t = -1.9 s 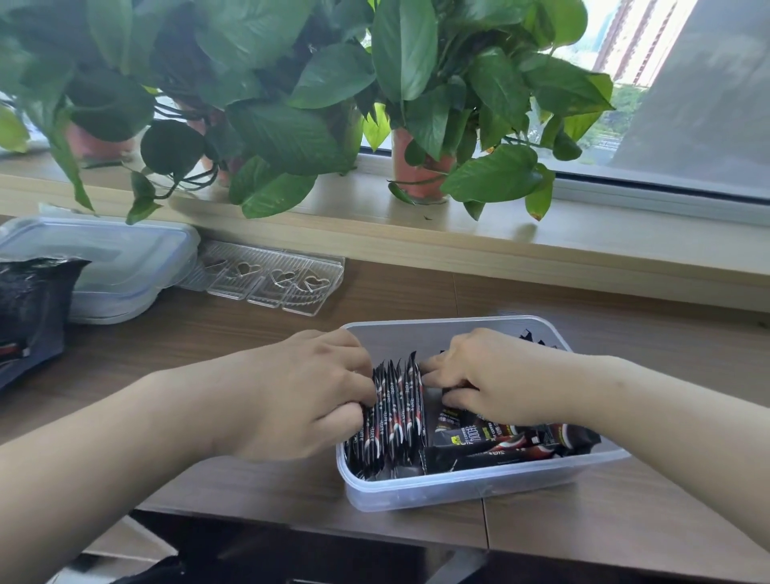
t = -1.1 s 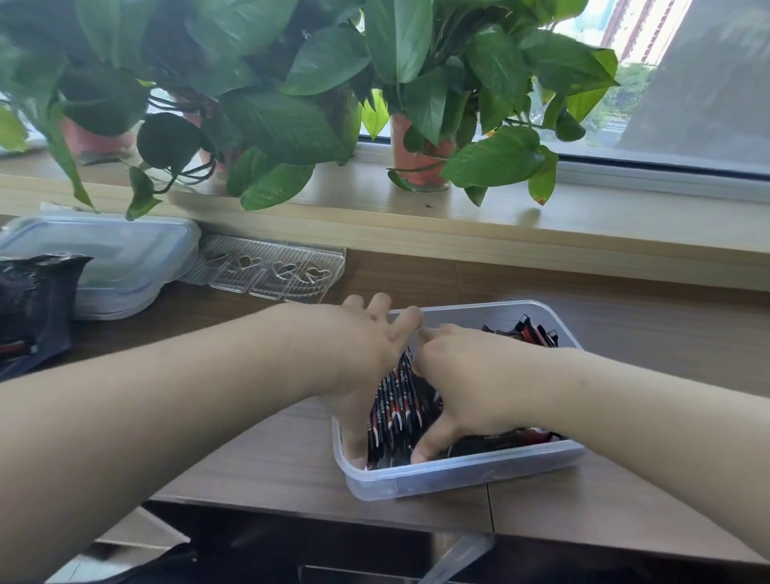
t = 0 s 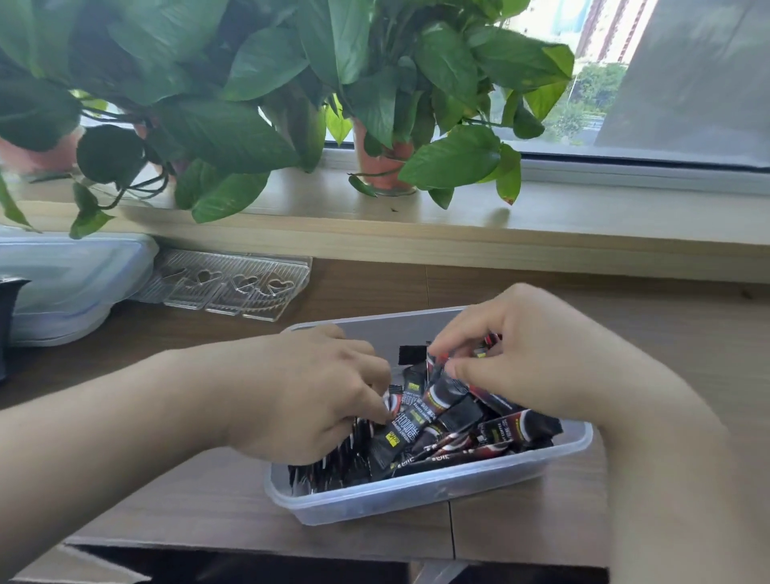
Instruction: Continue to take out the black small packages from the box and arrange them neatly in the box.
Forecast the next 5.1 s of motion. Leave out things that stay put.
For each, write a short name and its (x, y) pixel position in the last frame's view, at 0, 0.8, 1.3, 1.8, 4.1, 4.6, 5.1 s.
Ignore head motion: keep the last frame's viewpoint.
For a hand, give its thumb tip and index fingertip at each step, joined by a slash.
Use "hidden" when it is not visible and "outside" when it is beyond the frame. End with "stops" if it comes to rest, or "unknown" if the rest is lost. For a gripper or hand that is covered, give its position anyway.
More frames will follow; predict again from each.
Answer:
thick bunch of black sachets: hidden (404, 456) (416, 452) (402, 393) (364, 377) (283, 324) (339, 333)
left hand: (355, 411)/(389, 421) (504, 444)/(410, 399) (459, 462)/(442, 398) (425, 396)/(401, 377) (435, 347)/(432, 382) (336, 274)/(306, 336) (380, 320)/(369, 352)
right hand: (449, 361)/(426, 358) (538, 311)/(534, 320) (547, 320)/(539, 336) (542, 324)/(535, 341) unknown

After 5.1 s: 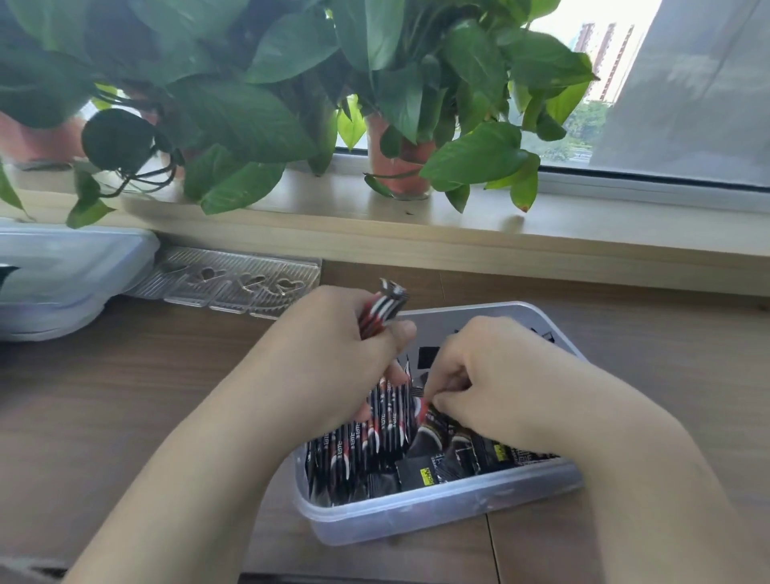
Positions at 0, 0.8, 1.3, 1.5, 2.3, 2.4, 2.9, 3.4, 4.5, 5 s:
thick bunch of black sachets: (371, 323) (402, 384) (399, 367) (384, 349) (331, 275) (330, 272) (289, 268) (325, 269) (311, 287) (296, 293)
pair of black sachets: (427, 427) (435, 416) (437, 403) (445, 378) (416, 308) (402, 312) (382, 324) (377, 343) hidden hidden
left hand: (414, 311)/(401, 346) (420, 387)/(393, 400) (412, 374)/(393, 389) (408, 353)/(389, 375) (398, 217)/(378, 280) (393, 227)/(376, 284) (326, 264)/(336, 259) (373, 264)/(366, 276) (333, 225)/(361, 263) unknown
right hand: (433, 387)/(418, 400) (422, 436)/(428, 406) (430, 399)/(437, 390) (442, 374)/(444, 366) (420, 312)/(445, 315) (413, 316)/(428, 318) (377, 330)/(357, 306) (386, 305)/(387, 333) (314, 365)/(312, 299) (332, 324)/(338, 260)

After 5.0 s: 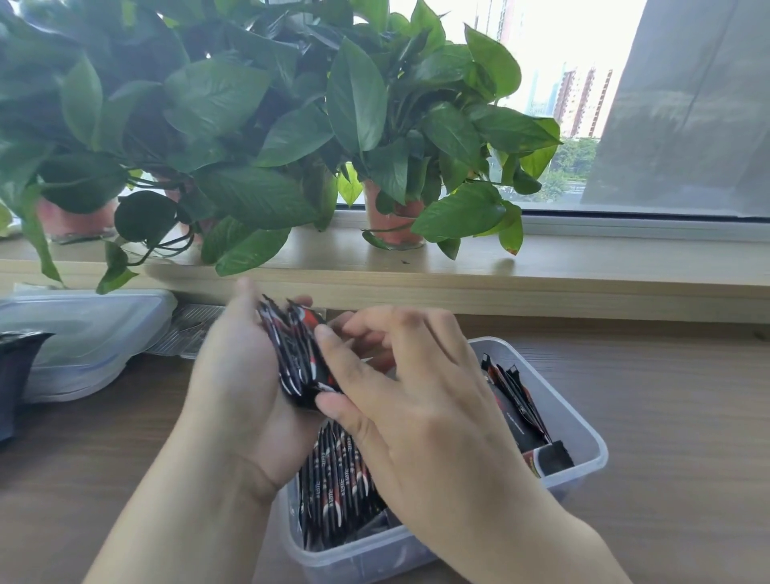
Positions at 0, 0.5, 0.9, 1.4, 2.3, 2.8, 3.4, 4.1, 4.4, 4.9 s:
row of black sachets: (337, 488) (337, 488) (337, 488) (337, 488) (337, 488) (337, 488) (337, 488) (323, 519) (333, 501) (361, 484)
thick bunch of black sachets: (298, 352) (310, 357) (328, 347) (350, 351) (392, 361) (457, 353) (432, 421) (405, 446) (399, 442) (397, 432)
right hand: (330, 378)/(335, 319) (330, 378)/(329, 341) (344, 392)/(352, 341) (355, 387)/(362, 368) (388, 396)/(388, 376) (446, 361)/(447, 372) (416, 428)/(449, 439) (379, 438)/(421, 457) (382, 464)/(438, 449) (389, 450)/(422, 456)

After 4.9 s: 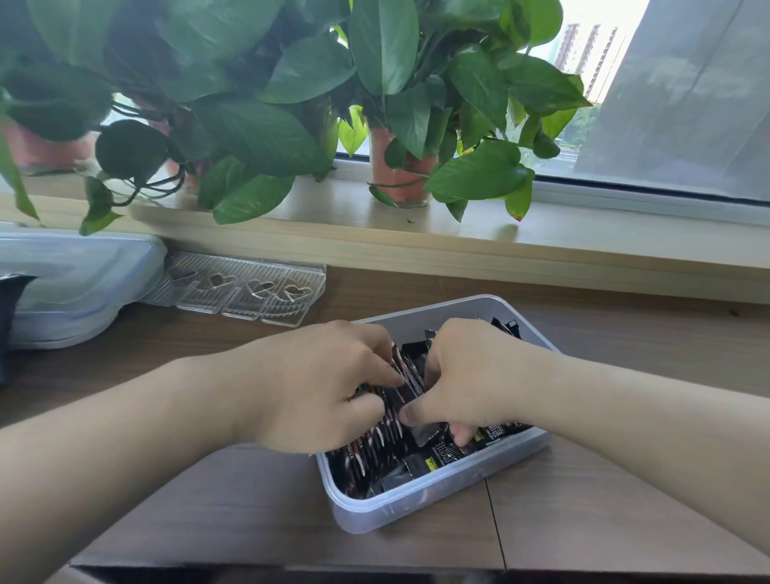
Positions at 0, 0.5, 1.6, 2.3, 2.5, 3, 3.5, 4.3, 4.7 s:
row of black sachets: (371, 446) (371, 446) (371, 446) (371, 446) (371, 446) (415, 428) (419, 433) stops
left hand: (380, 390)/(419, 382) (377, 394)/(405, 389) (382, 399)/(412, 386) (395, 401)/(411, 387) (398, 410)/(432, 391) (409, 411)/(451, 398) (397, 431)/(448, 411) (400, 432)/(441, 415) (407, 438)/(432, 425)
right hand: (404, 408)/(436, 414) (392, 384)/(418, 382) (405, 370)/(411, 377) (433, 390)/(445, 397) (449, 363)/(440, 374) (467, 365)/(439, 365) (481, 367)/(430, 379) (454, 368)/(434, 356) (489, 361)/(435, 384)

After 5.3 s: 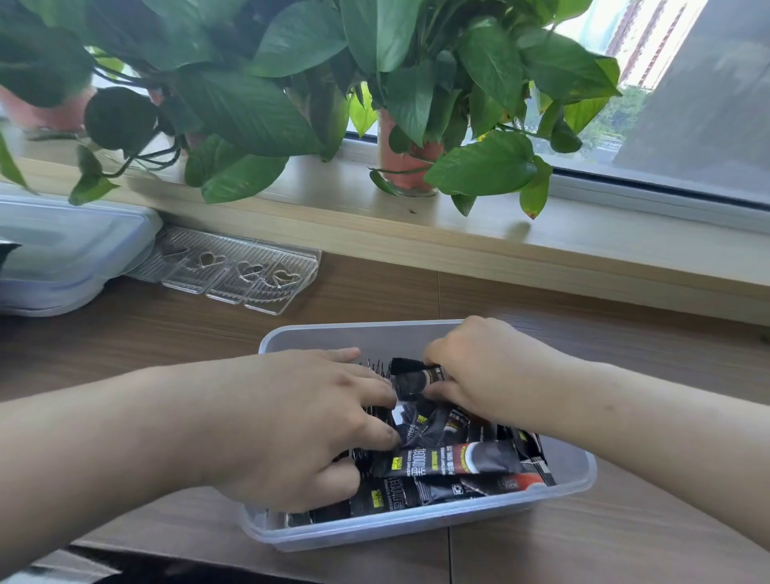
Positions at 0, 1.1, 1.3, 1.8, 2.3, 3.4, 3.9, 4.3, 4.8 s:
thin bunch of black sachets: (419, 383) (439, 400) (437, 369) (469, 312) (435, 344) (389, 329) (367, 311) (345, 295) (362, 296)
black and red sachet: (445, 459) (445, 459) (445, 459) (445, 459) (445, 459) (445, 459) (445, 459) (372, 459) (393, 325)
left hand: (358, 455)/(407, 434) (360, 452)/(407, 441) (354, 449)/(392, 446) (461, 365)/(462, 319) (400, 358)/(419, 377) (408, 342)/(437, 296) (377, 309)/(402, 286) (351, 289)/(374, 272) (354, 291)/(391, 278)
right hand: (419, 386)/(440, 373) (440, 409)/(429, 404) (435, 378)/(433, 378) (461, 299)/(452, 292) (447, 301)/(432, 283) (439, 304)/(444, 267) (455, 312)/(436, 296) (375, 428)/(354, 425) (385, 359)/(377, 327)

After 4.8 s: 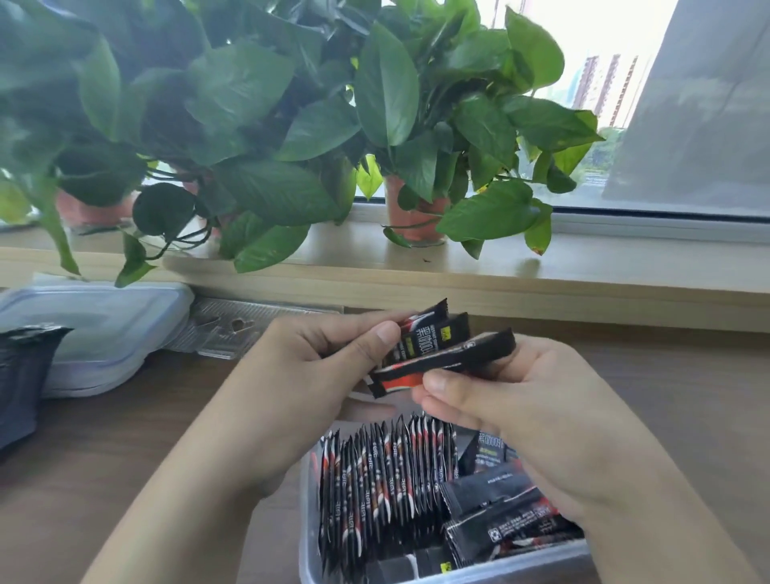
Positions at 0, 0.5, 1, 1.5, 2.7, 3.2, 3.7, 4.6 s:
thin bunch of black sachets: (403, 341) (416, 346) (396, 345) (398, 365) (379, 336) (407, 349) (394, 353) (391, 358)
black and red sachet: hidden hidden (467, 412) (467, 412) (487, 334) (453, 357) (405, 362) hidden
left hand: (396, 336)/(427, 321) (426, 347)/(449, 314) (420, 352)/(422, 308) (421, 366)/(428, 339) (396, 343)/(404, 316) (424, 363)/(446, 329) (402, 351)/(415, 330) (408, 355)/(419, 335)
right hand: (433, 399)/(420, 369) (426, 366)/(476, 290) (532, 336)/(513, 295) (472, 395)/(489, 393) (505, 337)/(491, 326) (450, 356)/(468, 307) (524, 380)/(493, 383) (458, 438)/(442, 442)

